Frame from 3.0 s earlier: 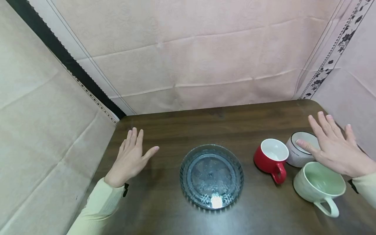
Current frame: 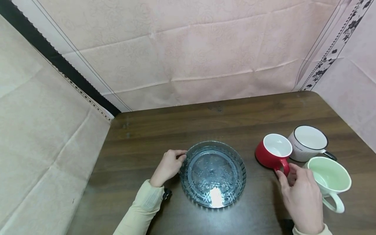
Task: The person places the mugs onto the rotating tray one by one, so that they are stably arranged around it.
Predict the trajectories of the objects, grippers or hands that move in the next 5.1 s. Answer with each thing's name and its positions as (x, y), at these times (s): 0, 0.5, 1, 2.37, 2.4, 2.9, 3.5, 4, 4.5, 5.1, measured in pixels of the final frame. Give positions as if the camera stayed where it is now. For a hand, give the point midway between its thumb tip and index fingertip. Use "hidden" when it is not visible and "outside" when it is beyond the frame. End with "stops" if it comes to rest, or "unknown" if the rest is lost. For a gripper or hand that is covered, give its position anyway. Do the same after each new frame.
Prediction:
red mug with white interior: (274, 152) (273, 152) (274, 151) (272, 151) (272, 151) (270, 149) (266, 147) (263, 147) (260, 147) (255, 147)
right hand: (283, 170) (282, 168) (281, 167) (284, 167) (284, 167) (283, 166) (281, 164) (279, 163) (275, 164) (272, 163)

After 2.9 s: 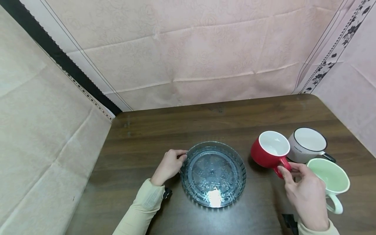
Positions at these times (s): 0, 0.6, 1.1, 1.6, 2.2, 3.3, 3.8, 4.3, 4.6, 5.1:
red mug with white interior: (270, 150) (266, 148) (263, 148) (260, 148) (255, 148) (252, 148) (250, 149) (248, 149) stops
right hand: (283, 167) (281, 164) (278, 164) (275, 165) (272, 164) (269, 163) (268, 163) (266, 163) stops

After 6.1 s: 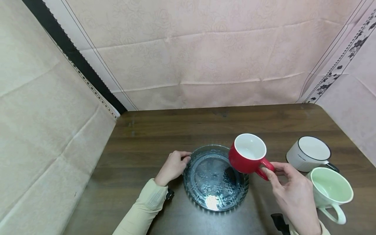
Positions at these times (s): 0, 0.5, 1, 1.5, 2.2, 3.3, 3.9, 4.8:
red mug with white interior: (247, 154) (246, 155) (244, 156) (242, 157) (240, 157) (237, 158) (235, 159) (233, 159)
right hand: (265, 167) (264, 168) (262, 168) (261, 168) (258, 169) (255, 169) (252, 169) (251, 170)

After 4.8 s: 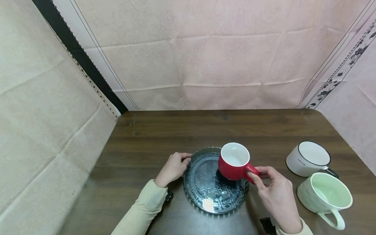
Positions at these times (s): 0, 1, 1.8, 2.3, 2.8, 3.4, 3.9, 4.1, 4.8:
right hand: (251, 173) (248, 173) (246, 174) (243, 173) (241, 173) (241, 173) (272, 173) (298, 178) (336, 202)

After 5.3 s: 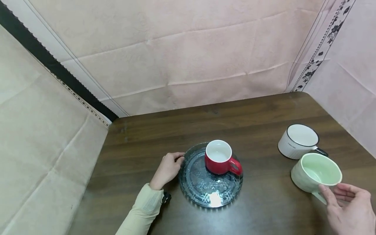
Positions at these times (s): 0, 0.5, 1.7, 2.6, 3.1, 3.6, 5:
light green mug: (316, 173) (317, 174) (312, 173) (301, 175) (294, 177) (283, 179) (267, 181)
right hand: (328, 186) (328, 190) (331, 188) (319, 187) (314, 189) (305, 189) (289, 187)

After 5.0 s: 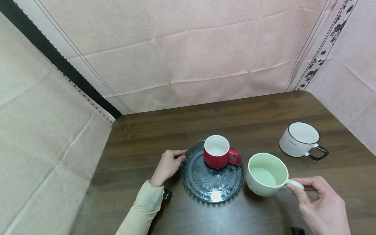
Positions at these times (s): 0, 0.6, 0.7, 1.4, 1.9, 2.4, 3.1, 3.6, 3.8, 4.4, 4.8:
light green mug: (267, 174) (261, 176) (260, 175) (250, 178) (241, 178) (237, 179) (230, 178) (226, 179) (224, 180) (220, 180) (217, 180)
round blue glass rotating tray: (212, 172) (212, 172) (211, 172) (212, 172) (211, 172) (209, 172) (207, 172) (204, 172) (202, 172) (199, 172) (196, 173)
left hand: (185, 154) (184, 156) (184, 156) (184, 157) (183, 158) (183, 159) stops
right hand: (289, 183) (282, 182) (281, 182) (271, 183) (262, 184) (256, 185) (249, 182) (245, 183) (243, 183) (239, 183) (235, 183)

